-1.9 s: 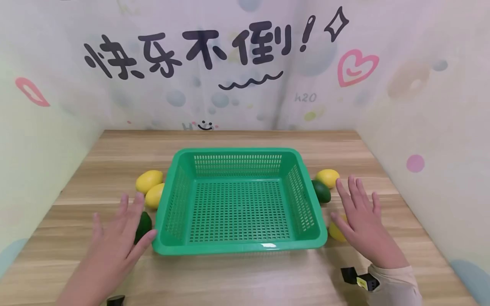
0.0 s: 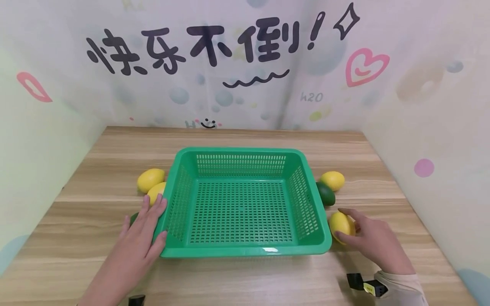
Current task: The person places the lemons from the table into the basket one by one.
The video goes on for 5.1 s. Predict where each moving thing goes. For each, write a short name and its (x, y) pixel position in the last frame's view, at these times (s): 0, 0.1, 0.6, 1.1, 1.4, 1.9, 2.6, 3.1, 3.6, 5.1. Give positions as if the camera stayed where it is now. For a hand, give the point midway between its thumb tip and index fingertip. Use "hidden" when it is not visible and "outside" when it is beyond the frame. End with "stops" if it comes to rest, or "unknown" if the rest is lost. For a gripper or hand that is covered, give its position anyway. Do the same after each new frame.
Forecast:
yellow lemon: (341, 227) (341, 226) (349, 215) (351, 208) (353, 206) (354, 202) (352, 197) (348, 192) (342, 188) (328, 179)
right hand: (335, 222) (336, 221) (346, 212) (348, 204) (350, 203) (351, 198) (349, 194) (345, 190) (339, 185) (325, 177)

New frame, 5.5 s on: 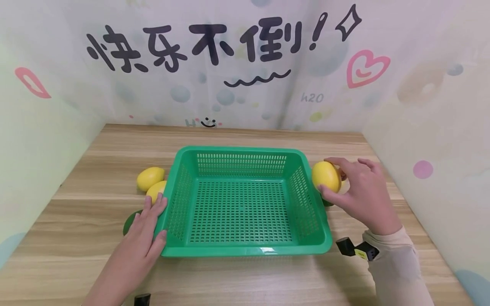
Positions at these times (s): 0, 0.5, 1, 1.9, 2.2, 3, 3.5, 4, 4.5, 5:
yellow lemon: (326, 178) (321, 174) (317, 169) (305, 162) (305, 162) (299, 159) (291, 156) (286, 153) (278, 151) (274, 151)
right hand: (323, 175) (318, 171) (313, 167) (302, 160) (301, 159) (294, 155) (286, 153) (280, 149) (273, 148) (269, 148)

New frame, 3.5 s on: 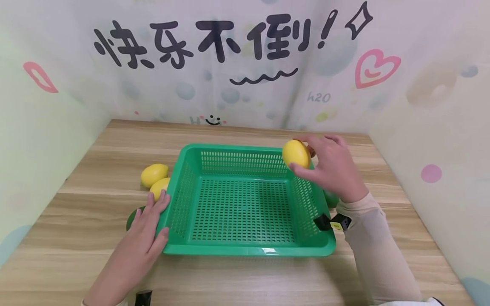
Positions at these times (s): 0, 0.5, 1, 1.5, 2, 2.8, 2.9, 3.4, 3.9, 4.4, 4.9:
yellow lemon: (296, 156) (291, 153) (283, 151) (278, 150) (272, 150) (258, 151) (258, 151) (248, 156) (242, 158) (238, 162) (235, 166)
right hand: (291, 153) (285, 149) (277, 147) (274, 148) (267, 148) (254, 149) (253, 150) (244, 154) (237, 156) (233, 161) (230, 164)

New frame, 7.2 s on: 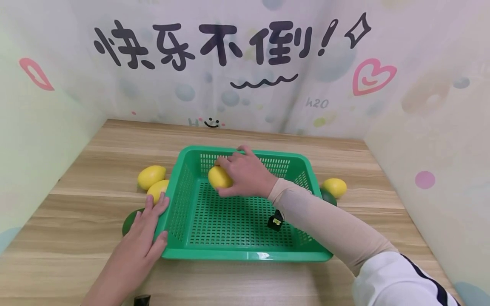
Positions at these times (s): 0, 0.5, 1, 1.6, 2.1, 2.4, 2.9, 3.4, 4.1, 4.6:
yellow lemon: (220, 178) (218, 180) (216, 186) stops
right hand: (217, 177) (214, 180) (211, 186) (210, 188) (208, 191) (208, 190) (208, 190) (208, 190) (213, 182) (231, 166)

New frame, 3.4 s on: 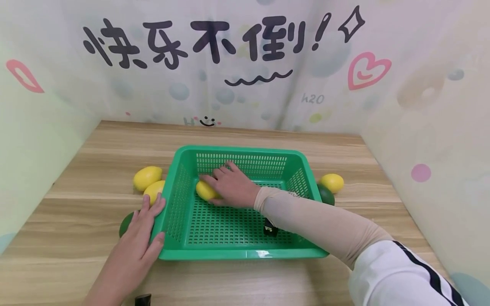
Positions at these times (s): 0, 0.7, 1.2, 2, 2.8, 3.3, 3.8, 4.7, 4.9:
right hand: (204, 190) (209, 181) (227, 165) (276, 158) (301, 162) (309, 172) (316, 173) (321, 186) (321, 189)

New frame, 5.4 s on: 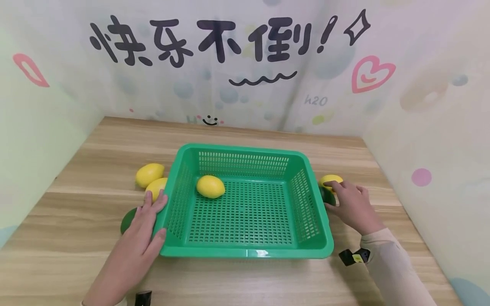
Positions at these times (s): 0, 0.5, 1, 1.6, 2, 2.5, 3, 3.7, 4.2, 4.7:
dark green lemon: (327, 197) (326, 196) (326, 196) (325, 195) (325, 195) (327, 188) (332, 183) (343, 177) (345, 173) (345, 169)
right hand: (323, 195) (321, 196) (319, 196) (319, 195) (318, 196) (325, 188) (332, 184) (344, 177) (346, 173) (346, 169)

